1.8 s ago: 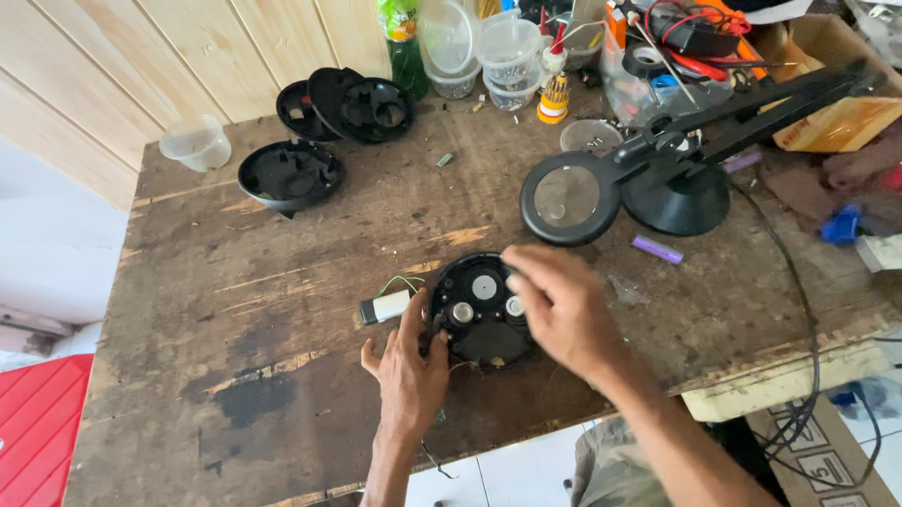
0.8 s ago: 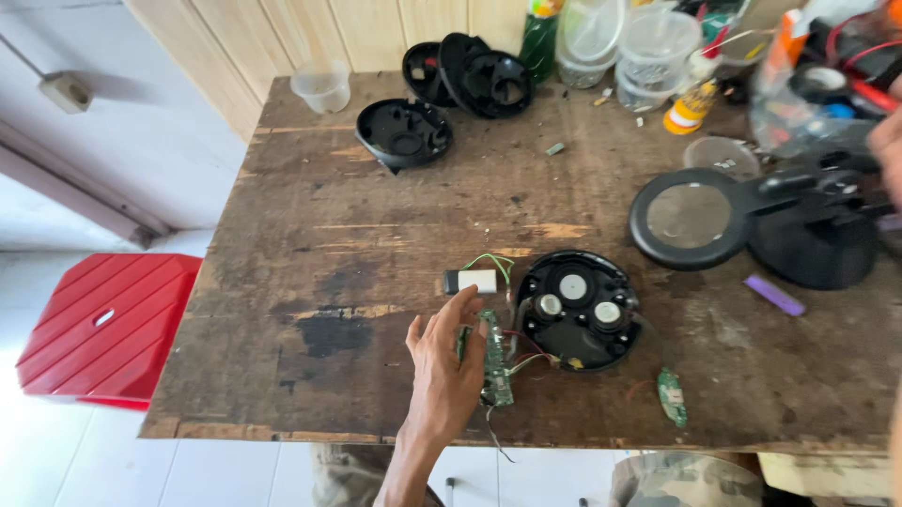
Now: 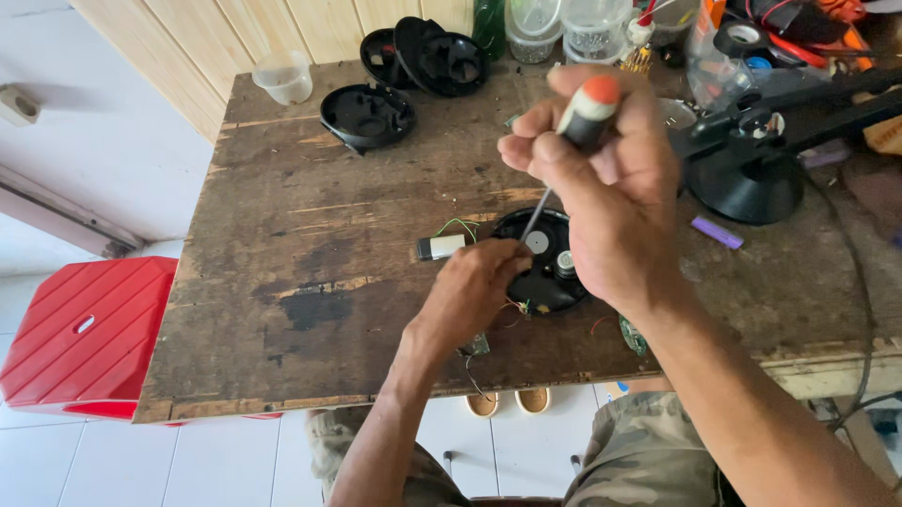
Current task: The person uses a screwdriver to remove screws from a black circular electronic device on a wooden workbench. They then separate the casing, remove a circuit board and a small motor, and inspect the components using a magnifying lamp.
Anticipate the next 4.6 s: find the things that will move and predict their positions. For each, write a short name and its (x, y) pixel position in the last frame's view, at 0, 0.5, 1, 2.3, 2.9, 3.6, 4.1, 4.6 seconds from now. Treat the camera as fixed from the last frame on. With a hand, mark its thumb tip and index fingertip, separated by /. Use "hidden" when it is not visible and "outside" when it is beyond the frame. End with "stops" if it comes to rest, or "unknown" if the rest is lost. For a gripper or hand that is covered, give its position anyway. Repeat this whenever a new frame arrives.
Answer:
orange-capped screwdriver: (575, 141) (547, 168) (507, 199) (436, 217) (446, 217) (480, 213) (490, 219) (493, 216)
black circular device with motors: (543, 262) (538, 261) (527, 269) (539, 252) (537, 244) (547, 239) stops
large curved green circuit board: (469, 335) (469, 335) (469, 335) (462, 329) (468, 327) (490, 332) (497, 342) (504, 342)
small green circuit board: (631, 337) (631, 337) hidden (612, 302) (608, 285) (617, 279) (614, 275) (615, 269)
left hand: (526, 266)/(527, 272) (519, 265)/(505, 277) (497, 274)/(478, 290) (490, 283)/(491, 266) (495, 272)/(482, 286) (508, 276)/(507, 281) (511, 279)/(516, 271) (511, 286)/(512, 283)
right hand: (539, 153)/(551, 98) (514, 180)/(536, 109) (487, 220)/(485, 159) (452, 179)/(426, 213) (459, 171)/(447, 217) (505, 177)/(460, 211) (516, 197)/(478, 202) (506, 180)/(479, 245)

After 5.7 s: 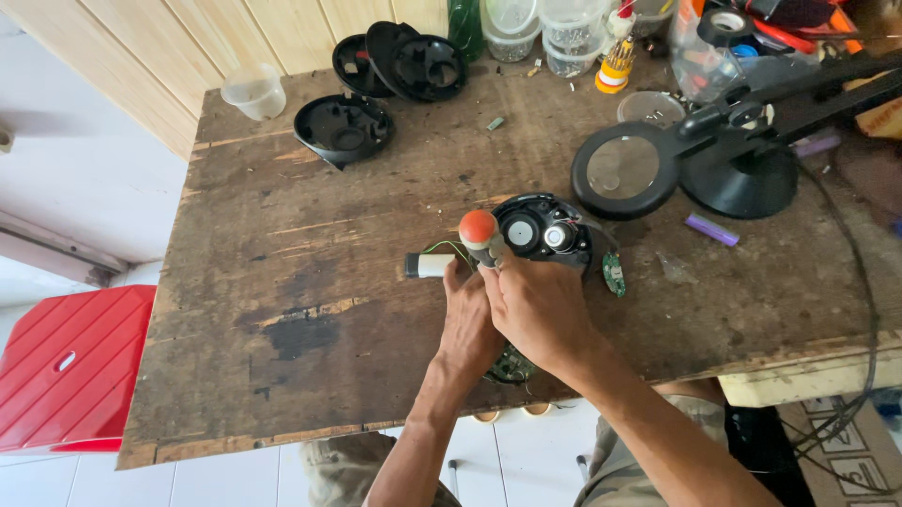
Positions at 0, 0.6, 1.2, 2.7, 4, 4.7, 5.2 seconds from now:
orange-capped screwdriver: (486, 246) (512, 274) (520, 260) (697, 188) (643, 169) (634, 191) (627, 193)
black circular device with motors: (536, 245) (535, 244) (543, 239) (550, 246) (540, 247) (536, 263) (534, 265)
large curved green circuit board: (509, 363) (516, 367) (521, 361) (504, 334) (505, 355) (481, 365) (480, 365)
small green circuit board: (613, 273) (617, 259) (622, 253) (662, 251) stops
left hand: (506, 301)/(509, 297) (517, 302)/(517, 293) (514, 299)/(517, 296) (411, 317)/(413, 304) (507, 293)/(541, 249) (496, 305)/(535, 269) (492, 306)/(534, 268)
right hand: (480, 264)/(505, 290) (501, 276)/(516, 296) (507, 268)/(524, 289) (675, 193)/(684, 157) (706, 124)/(627, 163) (697, 151)/(617, 188) (685, 155)/(615, 190)

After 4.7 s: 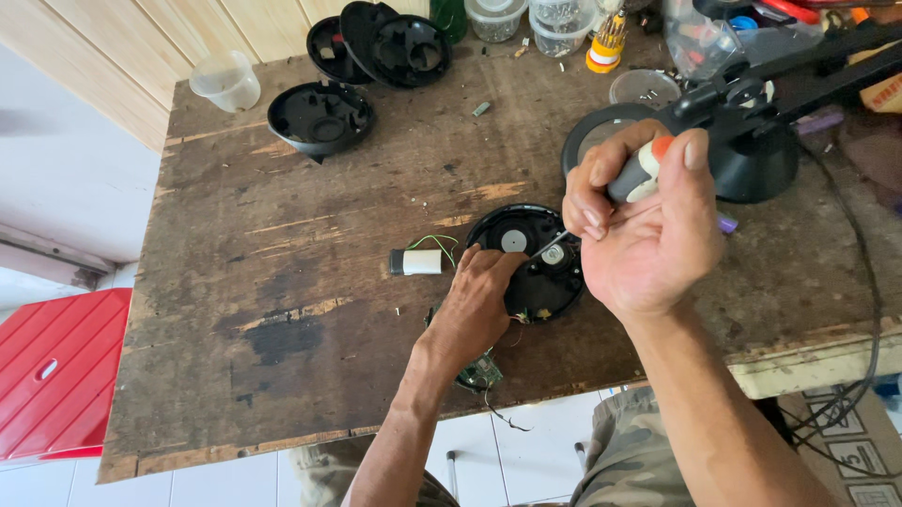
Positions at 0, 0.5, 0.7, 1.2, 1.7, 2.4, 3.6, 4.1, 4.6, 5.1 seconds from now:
orange-capped screwdriver: (623, 186) (616, 189) (601, 188) (546, 171) (542, 162) (567, 169) (558, 184) (563, 166) (558, 174) (564, 186)
black circular device with motors: (524, 261) (522, 262) (523, 260) (523, 261) (520, 266) (526, 266) (526, 268) (534, 274) (535, 278) (534, 281)
large curved green circuit board: (472, 365) (470, 364) (470, 363) (450, 334) (437, 319) (440, 355) stops
left hand: (486, 302)/(525, 264) (482, 303)/(524, 262) (491, 298)/(525, 260) (496, 296)/(521, 267) (508, 269)/(519, 268) (531, 266)/(523, 268) (531, 272)/(517, 273) (540, 277)/(529, 276) stops
right hand: (692, 141)/(605, 182) (679, 145)/(602, 185) (646, 149)/(581, 177) (573, 135)/(548, 137) (584, 116)/(558, 144) (646, 114)/(543, 163) (649, 133)/(542, 147) (622, 141)/(539, 155) (592, 157)/(538, 185) (595, 165)/(541, 209)

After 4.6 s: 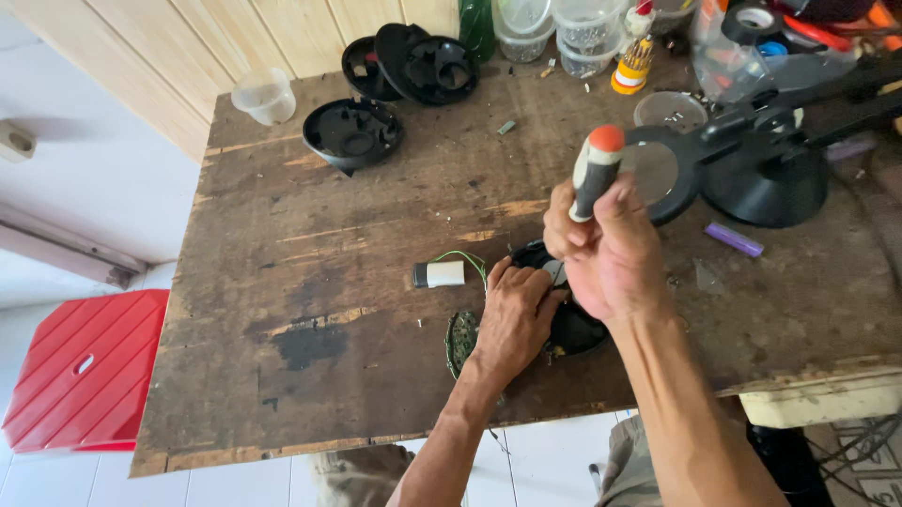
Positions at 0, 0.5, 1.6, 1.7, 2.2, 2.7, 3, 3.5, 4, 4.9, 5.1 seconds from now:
orange-capped screwdriver: (586, 197) (592, 209) (601, 189) (604, 192) (829, 213) (719, 232) (672, 224) (638, 200) (623, 203) (498, 208) (492, 203)
large curved green circuit board: (467, 346) (467, 346) (467, 346) (467, 346) (467, 346) (467, 346) (467, 346) (467, 346) (467, 346) (478, 406) (477, 403)
left hand: (565, 298)/(547, 299) (565, 296)/(548, 299) (557, 305)/(551, 295) (550, 304)/(555, 293) (538, 291)/(548, 269) (412, 331)/(405, 306) (504, 309)/(503, 259) (516, 319)/(514, 262) (517, 318)/(514, 261) (516, 275)/(510, 292) (517, 275)/(508, 290)
right hand: (621, 183)/(566, 207) (623, 191)/(567, 230) (550, 263)/(555, 255) (556, 265)/(558, 247) (643, 262)/(638, 244) (590, 264)/(583, 270) (566, 257)/(561, 261) (551, 251)/(548, 257) (544, 252)/(540, 256) (502, 152)/(476, 152) (494, 136)/(466, 166)

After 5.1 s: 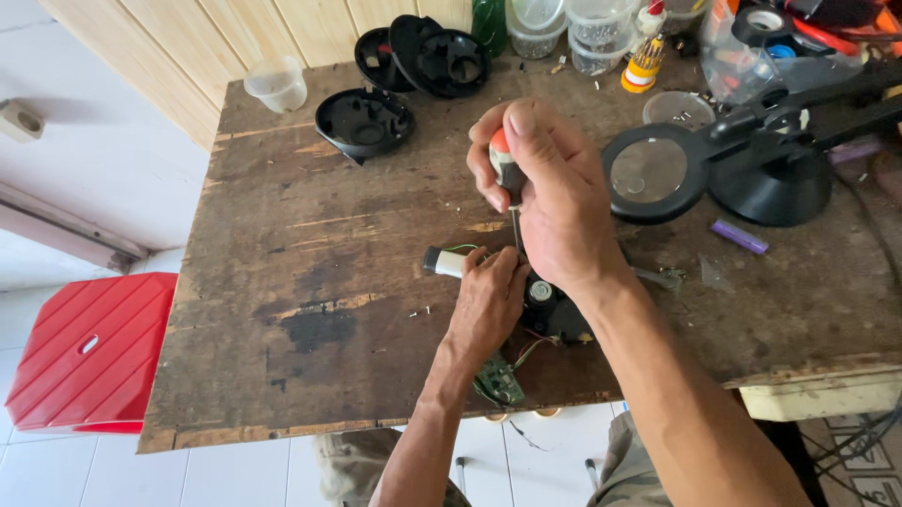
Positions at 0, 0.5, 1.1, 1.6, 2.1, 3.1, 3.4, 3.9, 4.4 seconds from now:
orange-capped screwdriver: (512, 186) (515, 183) (495, 174) (470, 201) (486, 214) hidden hidden hidden hidden
black circular device with motors: (567, 287) (566, 273) (570, 269) (576, 253) (577, 255) hidden hidden (579, 271) (578, 271)
large curved green circuit board: (496, 377) (513, 364) (522, 351) (542, 353) (559, 362) (582, 384) stops
left hand: (524, 266)/(515, 281) (525, 266)/(514, 281) (526, 264)/(514, 278) (517, 271)/(515, 282) (528, 277)/(517, 287) (530, 291)/(524, 280) (535, 292)/(525, 281) (529, 299)/(526, 288) (530, 297)/(531, 278)
right hand: (517, 119)/(487, 150) (533, 118)/(491, 160) (515, 107)/(460, 168) (477, 156)/(447, 190) (484, 194)/(465, 200) (509, 253)/(542, 255) (529, 262)/(537, 247) (523, 248)/(559, 230) (487, 246)/(549, 213)

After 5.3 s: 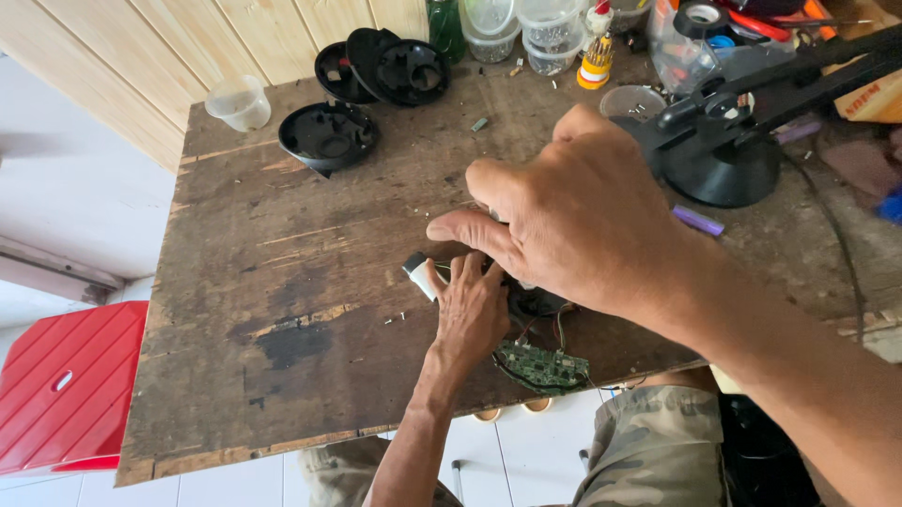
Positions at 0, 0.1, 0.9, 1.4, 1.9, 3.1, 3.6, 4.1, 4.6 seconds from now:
orange-capped screwdriver: hidden (493, 218) (484, 219) (499, 216) (503, 228) (504, 232) (491, 204) (577, 186) (719, 226)
black circular device with motors: (544, 268) (543, 267) (541, 268) (543, 264) (543, 266) (542, 265) (547, 266) (548, 265) (558, 255)
left hand: (500, 293)/(503, 270) (500, 290)/(501, 277) (496, 292)/(501, 272) (498, 291)/(495, 285) (500, 289)/(493, 283) (499, 292)/(499, 281) (505, 282)/(500, 277) (510, 280)/(501, 279) (413, 310)/(414, 306)
right hand: (433, 232)/(520, 215) (478, 226)/(484, 210) (473, 235)/(477, 209) (495, 236)/(485, 197) (475, 251)/(498, 206) (503, 236)/(479, 195) (483, 239)/(492, 233) (528, 245)/(521, 223) (746, 320)/(747, 333)

